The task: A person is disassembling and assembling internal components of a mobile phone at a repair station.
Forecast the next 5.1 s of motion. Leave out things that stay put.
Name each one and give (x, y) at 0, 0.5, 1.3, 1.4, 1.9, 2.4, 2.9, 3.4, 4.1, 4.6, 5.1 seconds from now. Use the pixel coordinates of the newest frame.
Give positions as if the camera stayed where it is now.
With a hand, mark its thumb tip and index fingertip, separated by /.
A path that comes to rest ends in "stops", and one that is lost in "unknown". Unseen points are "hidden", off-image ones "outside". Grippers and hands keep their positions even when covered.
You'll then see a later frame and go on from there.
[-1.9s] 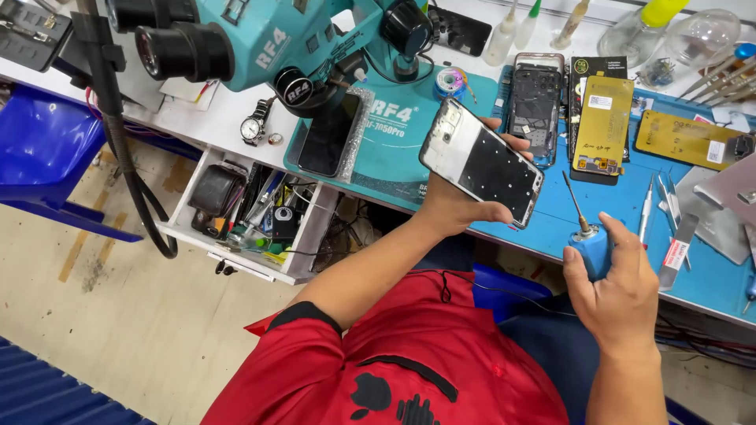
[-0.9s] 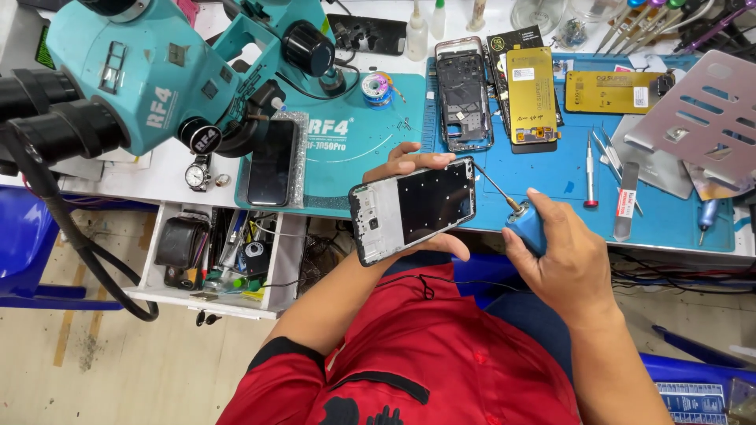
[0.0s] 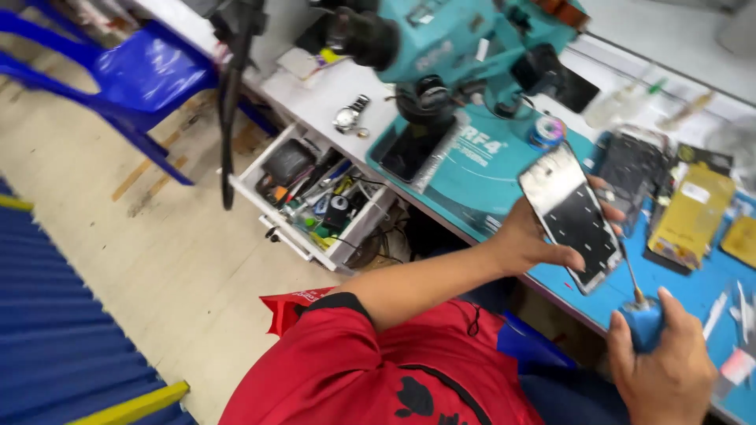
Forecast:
phone body without screen: (571, 217) (559, 211) (569, 211) (572, 215) (575, 217) (569, 233) (567, 258) (565, 262) (505, 249) (477, 213) (495, 205)
blue rotary glue remover tool: (643, 322) (642, 322) (639, 324) (638, 324) (629, 320) (657, 332) (658, 326) (651, 321) hidden hidden hidden
left hand: (581, 267)/(601, 188) (557, 275)/(582, 180) (563, 260)/(594, 187) (566, 265)/(597, 189) (568, 266)/(601, 191) (526, 213)/(612, 239) (530, 223)/(608, 278) (545, 222)/(606, 270) (470, 231)/(546, 246) (429, 176)/(517, 213) (456, 162)/(547, 198)
right hand: (619, 316)/(669, 291) (610, 314)/(657, 290) (612, 317)/(652, 295) (608, 316)/(648, 294) (602, 311)/(642, 289) (627, 325)/(678, 303) (631, 317)/(676, 297) (622, 312)/(668, 292) (537, 261)/(572, 223) (454, 201)/(445, 177) (491, 214)/(503, 196)

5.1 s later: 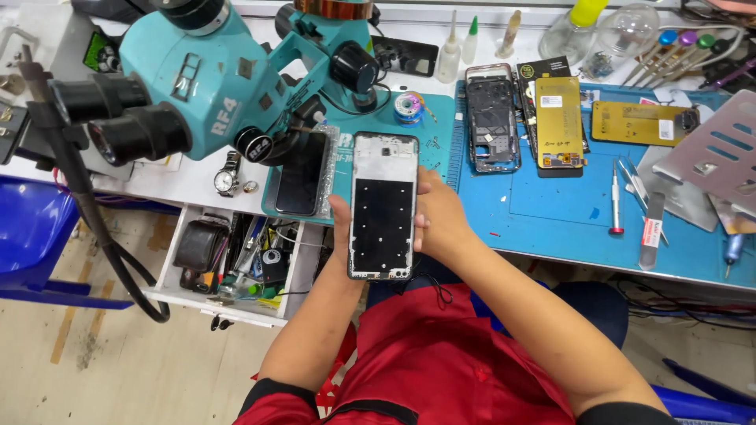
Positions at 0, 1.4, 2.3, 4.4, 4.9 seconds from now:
phone body without screen: (383, 207) (532, 229) (491, 187) (470, 173) (466, 173)
left hand: (327, 187)/(426, 178) (480, 184)/(524, 204) (501, 210)/(492, 160) (482, 202)/(465, 137) (465, 204)/(465, 134)
right hand: (401, 204)/(405, 182) (531, 247)/(561, 197) (607, 234)/(588, 267) unknown

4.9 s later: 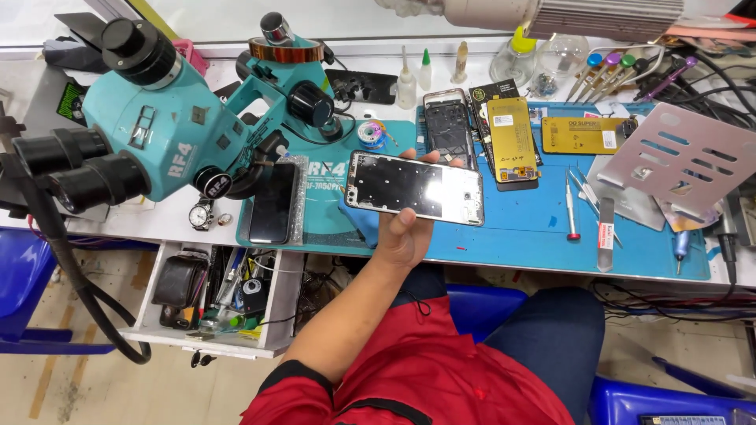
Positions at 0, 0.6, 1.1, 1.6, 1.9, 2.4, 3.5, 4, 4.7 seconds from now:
phone body without screen: (415, 188) (448, 209) (452, 206) (456, 213) (457, 217) (458, 222) (467, 242) (451, 238) (439, 212)
small clear plastic piece: hidden hidden (545, 210) (510, 229) (505, 225) (503, 225) (495, 232) (500, 236) hidden
left hand: (413, 217)/(412, 152) (430, 227)/(473, 175) (436, 226)/(479, 174) (448, 241)/(483, 179) (454, 252)/(482, 185) (459, 259)/(484, 190) (480, 285)/(493, 225) (454, 277)/(475, 204) (439, 233)/(455, 175)

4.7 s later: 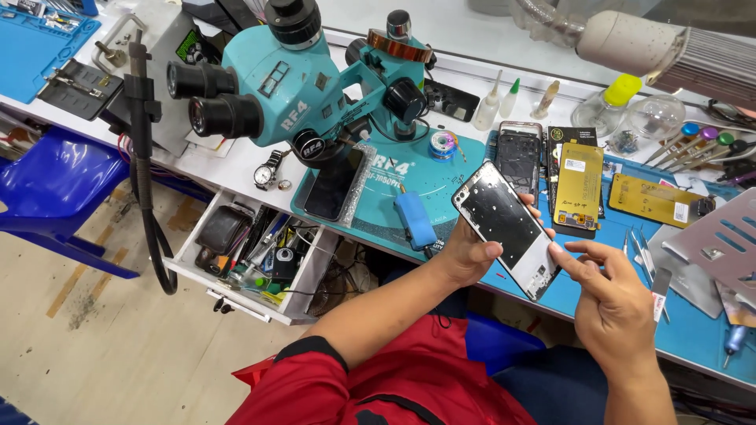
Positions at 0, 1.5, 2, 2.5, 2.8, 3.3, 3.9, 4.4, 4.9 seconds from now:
phone body without screen: (507, 230) (515, 195) (518, 190) (530, 194) (542, 202) (543, 207) (545, 206) (545, 207) (543, 221)
left hand: (503, 249)/(530, 200) (518, 224)/(521, 161) (516, 219)/(524, 154) (513, 219)/(544, 159) (527, 232)/(563, 174) (533, 241)/(570, 183) (537, 241)/(574, 183) (537, 245)/(571, 184) (545, 269)/(571, 202)

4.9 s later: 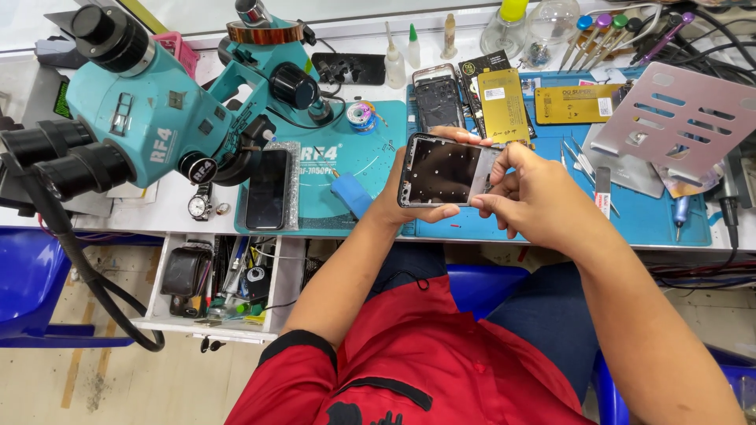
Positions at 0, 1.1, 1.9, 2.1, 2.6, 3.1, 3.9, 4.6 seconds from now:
phone body without screen: (450, 172) (418, 162) (385, 156) (394, 159) (409, 149) (418, 142) (404, 146) (431, 127)
OG Plus replacement screen with yellow back: (503, 107) (503, 107) (503, 107) (496, 100) (519, 85) (545, 78) (488, 93) (483, 130)
black backing sheet: hidden hidden hidden hidden hidden (538, 88) (492, 87) (507, 114)
left hand: (466, 218)/(470, 144) (429, 198)/(422, 130) (349, 155)/(414, 127) (355, 152)/(429, 136) (374, 137)/(446, 130) (382, 125)/(449, 120) (371, 132)/(434, 122) (419, 118)/(461, 106)
right hand: (478, 202)/(490, 185) (483, 221)/(452, 198) (493, 131)/(512, 115) (484, 141)/(512, 123) (522, 120)/(532, 116) (563, 102)/(560, 93) (507, 118)/(511, 127) (490, 159)/(501, 150)

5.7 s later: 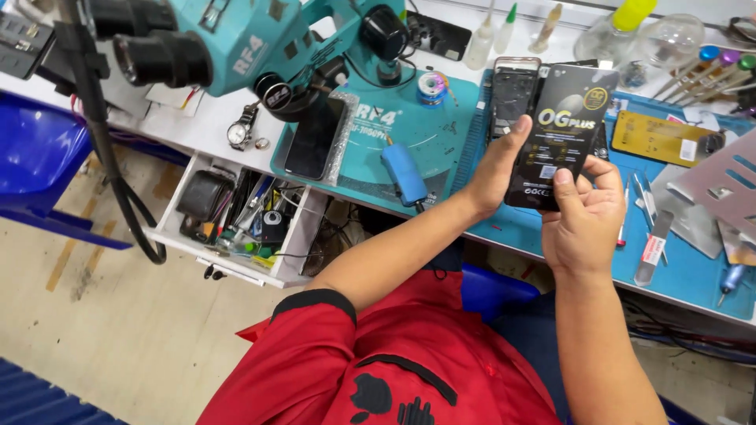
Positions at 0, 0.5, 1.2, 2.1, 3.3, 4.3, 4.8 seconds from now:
phone body without screen: (535, 118) (523, 116) (525, 138) hidden (537, 142) (537, 144) (534, 148)
OG Plus replacement screen with yellow back: (562, 137) (547, 134) (545, 144) (525, 133) hidden hidden hidden
left hand: (529, 121)/(552, 142) (509, 130)/(540, 151) (527, 161)/(565, 129) (501, 135)/(557, 111) (550, 133)/(585, 122) (565, 138)/(597, 123) (564, 142)/(596, 129)
right hand: (561, 172)/(579, 163) (547, 168)/(564, 149) (558, 165)/(578, 143) (547, 198)/(540, 190) (551, 213)/(565, 201) (563, 213)/(569, 207) (562, 213)/(568, 214)

